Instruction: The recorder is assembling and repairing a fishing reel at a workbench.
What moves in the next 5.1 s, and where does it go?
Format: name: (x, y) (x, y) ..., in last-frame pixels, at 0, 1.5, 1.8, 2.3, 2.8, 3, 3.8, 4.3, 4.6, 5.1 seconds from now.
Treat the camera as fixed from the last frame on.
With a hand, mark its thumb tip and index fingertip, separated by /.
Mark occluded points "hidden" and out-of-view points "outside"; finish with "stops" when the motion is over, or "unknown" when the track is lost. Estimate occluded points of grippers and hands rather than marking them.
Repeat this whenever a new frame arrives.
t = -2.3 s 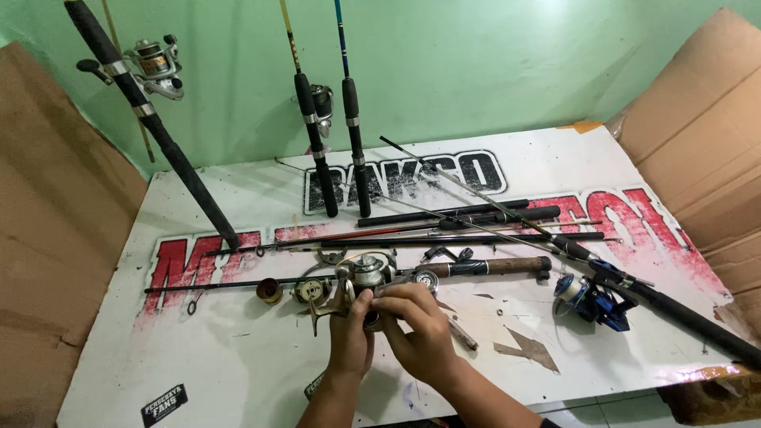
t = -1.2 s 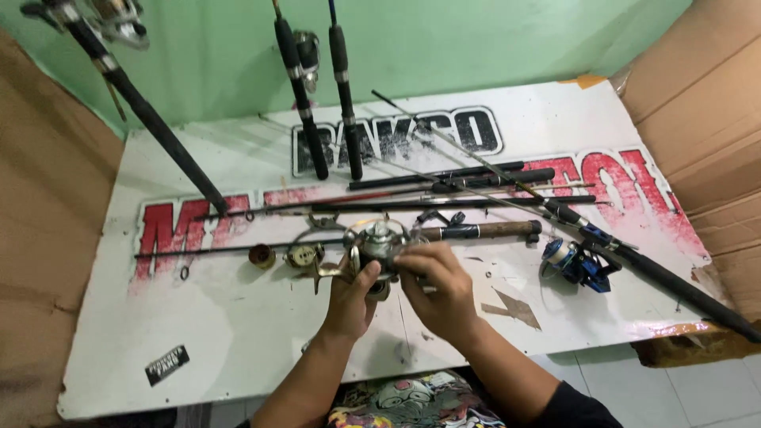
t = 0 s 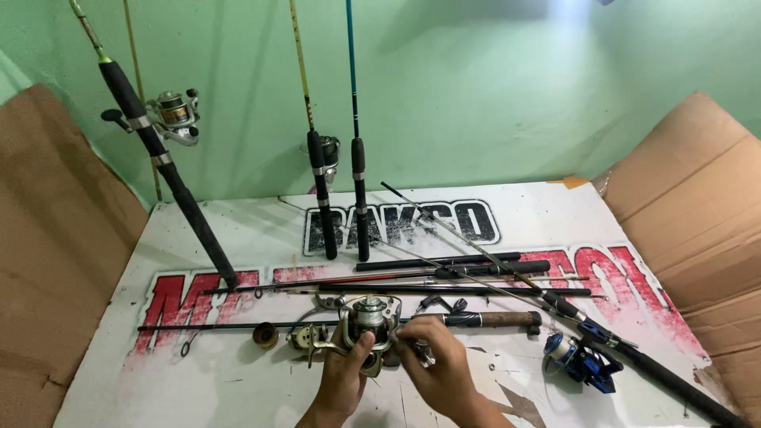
silver spinning reel: (370, 323) (368, 315) (368, 316) (370, 316) (362, 310) (363, 313) (368, 307) (366, 301) (368, 301) (359, 304)
small gray piece of sandpaper: (402, 336) (398, 331) (397, 334) (400, 337) (390, 335) (393, 335) (398, 328) (394, 326) (393, 326) (385, 329)
left hand: (367, 337)/(374, 321) (369, 327)/(371, 308) (369, 329)/(372, 310) (372, 328)/(375, 309) (363, 324)/(367, 306) (365, 326)/(368, 308) (373, 320)/(373, 301) (370, 314)/(372, 297) (371, 317)/(370, 294) (364, 317)/(364, 298)
right hand: (396, 349)/(399, 335) (399, 332)/(402, 318) (396, 336)/(401, 323) (401, 333)/(402, 322) (392, 339)/(394, 329) (393, 333)/(396, 324) (402, 319)/(405, 309) (397, 324)/(397, 312) (398, 326)/(398, 313) (389, 332)/(387, 319)

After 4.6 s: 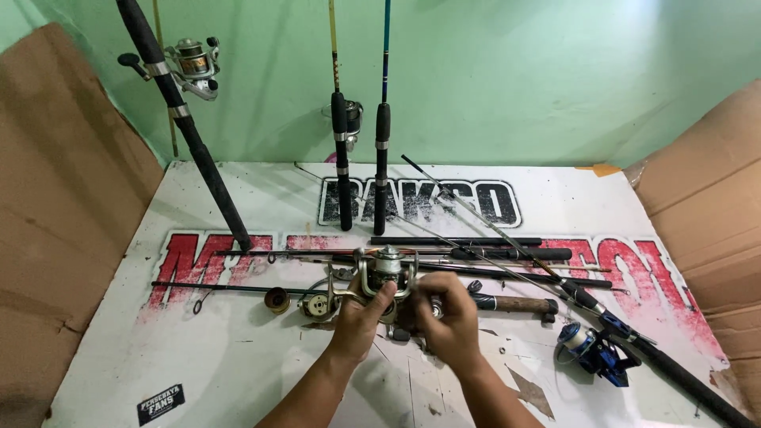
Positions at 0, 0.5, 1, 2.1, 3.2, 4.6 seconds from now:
left hand: (389, 289)/(389, 267) (381, 289)/(383, 270) (385, 290)/(389, 279) (386, 306)/(382, 282) (391, 299)/(387, 274) (391, 296)/(394, 276)

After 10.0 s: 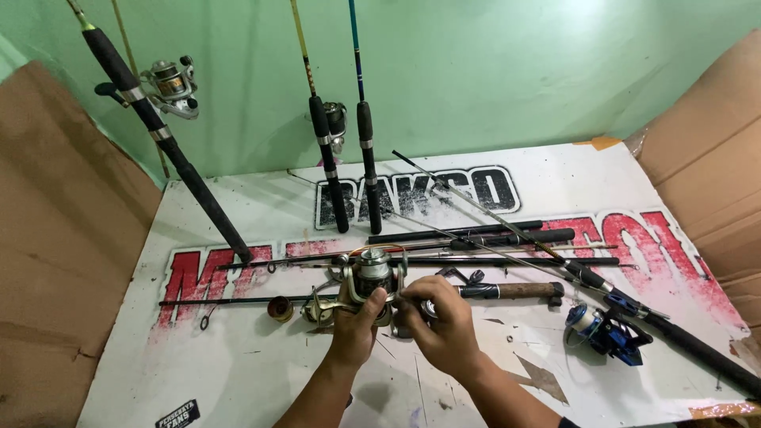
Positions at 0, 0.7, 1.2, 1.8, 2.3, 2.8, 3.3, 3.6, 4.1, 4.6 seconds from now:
silver spinning reel: (375, 277) (386, 289) (386, 291) (384, 291) (383, 292) (385, 294) (382, 297) (385, 304) (382, 297) (389, 312)
small gray piece of sandpaper: (400, 303) hidden hidden (407, 296) (407, 294) (410, 291) hidden hidden hidden (415, 301)
left hand: (381, 295)/(376, 268) (402, 310)/(386, 268) (408, 312)/(394, 274) (405, 315)/(387, 274) (404, 315)/(384, 274) (406, 316)/(391, 277) (405, 317)/(385, 278) (407, 324)/(389, 282) (402, 319)/(384, 278) (404, 337)/(398, 295)
right hand: (406, 303)/(407, 293) (410, 301)/(406, 285) (409, 303)/(404, 293) (408, 302)/(404, 293) (407, 298)/(404, 291) (413, 289)/(408, 283) (405, 299)/(397, 292) (412, 291)/(404, 286) (414, 304)/(408, 294) (423, 304)/(413, 292)

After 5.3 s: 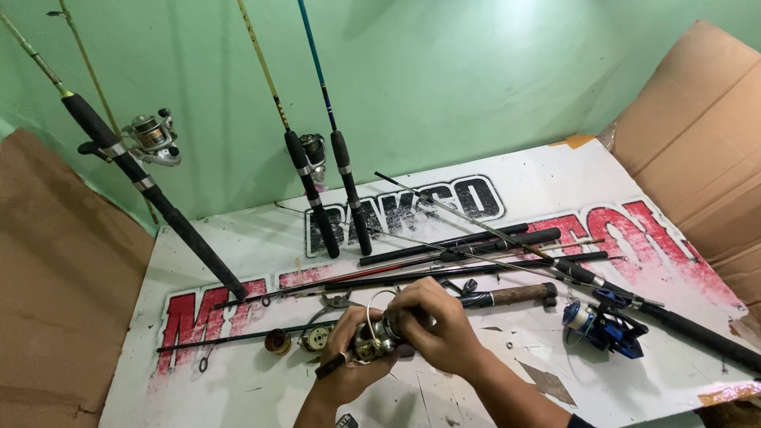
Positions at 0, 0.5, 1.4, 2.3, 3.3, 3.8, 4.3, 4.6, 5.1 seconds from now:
silver spinning reel: (377, 335) (371, 321) (373, 323) (377, 314) (364, 303) stops
small gray piece of sandpaper: (396, 319) (394, 332) (392, 315) (388, 323) (405, 310) (402, 316) (400, 314) (394, 322) (383, 331)
left hand: (394, 357)/(383, 316) (388, 344)/(368, 304) (390, 347)/(372, 307) (394, 329)/(376, 295) (367, 311)/(357, 286) (360, 316)/(354, 287) (354, 308)/(363, 286) (358, 313)/(359, 289) (369, 330)/(364, 284)
right hand: (404, 318)/(393, 311) (397, 339)/(393, 329) (397, 319)/(392, 307) (394, 322)/(389, 314) (412, 297)/(405, 298) (406, 306)/(400, 298) (395, 315)/(393, 301) (390, 324)/(392, 313) (386, 331)/(382, 328)

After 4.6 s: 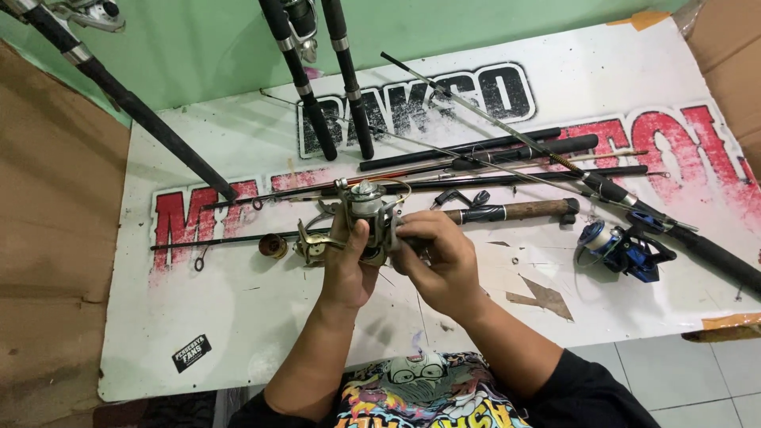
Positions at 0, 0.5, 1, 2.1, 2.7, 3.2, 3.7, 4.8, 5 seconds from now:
small gray piece of sandpaper: (398, 241) (385, 252) (381, 256) (385, 246) (396, 237) (388, 243) (381, 242) (394, 234) (391, 241)
left hand: (359, 224)/(361, 196) (369, 248)/(367, 192) (371, 249)/(368, 191) (347, 241)/(357, 200) (347, 246)/(361, 201) (349, 241)/(358, 202) (353, 236)/(363, 201) (363, 234)/(364, 205) (365, 238)/(363, 205)
right hand: (394, 243)/(397, 231) (388, 251)/(384, 249) (387, 263)/(384, 252) (388, 247)/(383, 246) (401, 239)/(399, 228) (389, 246)/(388, 238) (385, 247)/(381, 242) (399, 246)/(394, 231) (397, 254)/(393, 242)

